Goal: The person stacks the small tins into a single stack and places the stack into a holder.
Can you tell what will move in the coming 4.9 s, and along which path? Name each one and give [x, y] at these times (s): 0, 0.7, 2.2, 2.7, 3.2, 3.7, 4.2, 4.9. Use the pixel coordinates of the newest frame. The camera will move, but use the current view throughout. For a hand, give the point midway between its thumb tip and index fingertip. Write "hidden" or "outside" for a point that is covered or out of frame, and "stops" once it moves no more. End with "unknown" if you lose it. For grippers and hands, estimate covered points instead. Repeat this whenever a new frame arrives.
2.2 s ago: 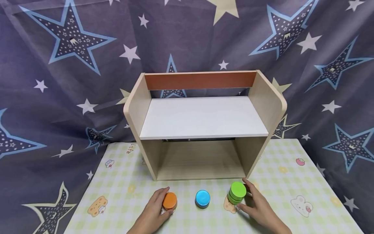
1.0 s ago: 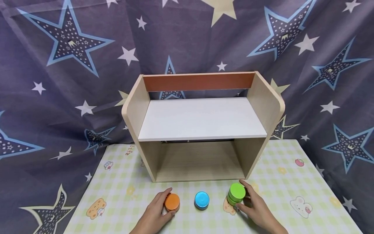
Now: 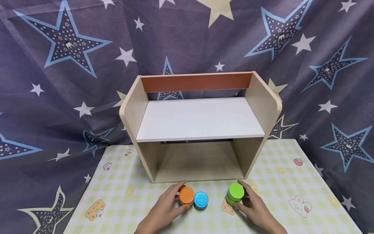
orange round tin: [186, 196] [203, 190] [228, 183] [235, 186] [238, 188] stops
left hand: [183, 192] [199, 186] [224, 180] [231, 182] [235, 185] [235, 185] [235, 185] [224, 183]

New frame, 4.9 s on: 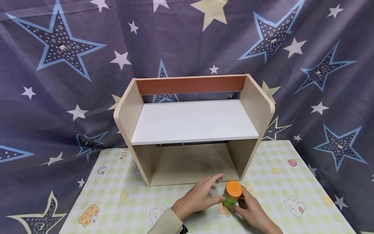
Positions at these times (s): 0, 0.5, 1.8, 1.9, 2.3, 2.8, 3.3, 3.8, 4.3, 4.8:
blue round tin: [197, 204] [197, 204] [197, 204] [197, 204] [197, 204] [197, 204] [195, 202] [196, 202] [198, 200] [199, 197]
left hand: [219, 185] [197, 185] [190, 197] [190, 197] [190, 197] [191, 198] [191, 197] [191, 196] [192, 195] [193, 192]

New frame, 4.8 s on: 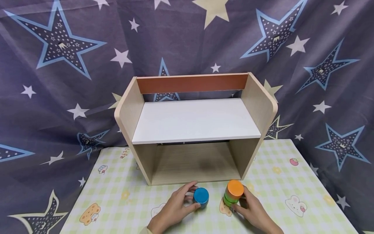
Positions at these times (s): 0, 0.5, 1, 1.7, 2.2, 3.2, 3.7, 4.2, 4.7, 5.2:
blue round tin: [201, 197] [202, 192] [205, 189] [210, 185] [214, 183] [226, 181] [232, 181] [235, 183] [237, 184] [238, 186]
left hand: [194, 192] [195, 187] [198, 184] [202, 180] [206, 178] [218, 176] [224, 176] [228, 177] [231, 178] [232, 180]

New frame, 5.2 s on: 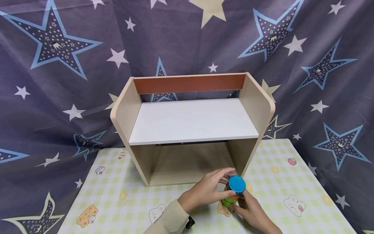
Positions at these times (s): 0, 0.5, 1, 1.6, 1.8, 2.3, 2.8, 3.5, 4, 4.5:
orange round tin: [233, 194] [233, 194] [233, 194] [233, 194] [233, 194] [233, 194] [233, 194] [233, 194] [230, 193] [223, 193]
blue round tin: [236, 186] [236, 186] [235, 186] [235, 186] [235, 186] [235, 186] [235, 186] [235, 186] [233, 185] [226, 184]
green round tin with green base: [229, 201] [229, 201] [229, 201] [229, 201] [229, 201] [229, 201] [229, 201] [229, 201] [227, 200] [221, 199]
left hand: [230, 180] [229, 180] [224, 182] [221, 191] [222, 192] [222, 191] [223, 191] [223, 192] [221, 192] [215, 191]
right hand: [226, 193] [225, 194] [225, 194] [225, 194] [225, 194] [226, 194] [225, 194] [225, 194] [223, 194] [217, 193]

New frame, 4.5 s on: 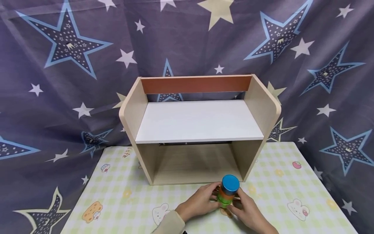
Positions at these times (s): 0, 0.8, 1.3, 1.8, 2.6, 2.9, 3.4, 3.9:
orange round tin: [227, 193] [214, 192] [208, 191] [205, 193] [204, 192] stops
blue round tin: [230, 185] [216, 182] [209, 182] [206, 183] [205, 181] stops
green round tin with green base: [224, 200] [212, 199] [207, 199] [204, 199] [203, 199] [203, 198] stops
left hand: [219, 192] [206, 191] [200, 191] [198, 191] stops
right hand: [221, 194] [208, 193] [203, 192] [201, 193] [201, 191] stops

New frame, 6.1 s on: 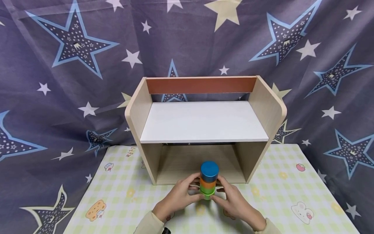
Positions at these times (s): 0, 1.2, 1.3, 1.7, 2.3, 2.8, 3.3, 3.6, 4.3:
orange round tin: [208, 183] [205, 179] [205, 179] [205, 177] [206, 173] [206, 170] [206, 167] [207, 164] [208, 157]
blue round tin: [209, 172] [207, 167] [207, 167] [206, 164] [207, 161] [207, 157] [208, 154] [208, 150] [210, 143]
green round tin with green base: [207, 190] [205, 187] [205, 187] [204, 185] [205, 182] [205, 180] [206, 177] [206, 175] [206, 169]
left hand: [200, 184] [197, 180] [197, 180] [196, 179] [196, 176] [195, 174] [196, 171] [195, 169] [196, 164]
right hand: [205, 185] [203, 181] [203, 180] [203, 179] [204, 176] [205, 175] [206, 172] [205, 170] [207, 163]

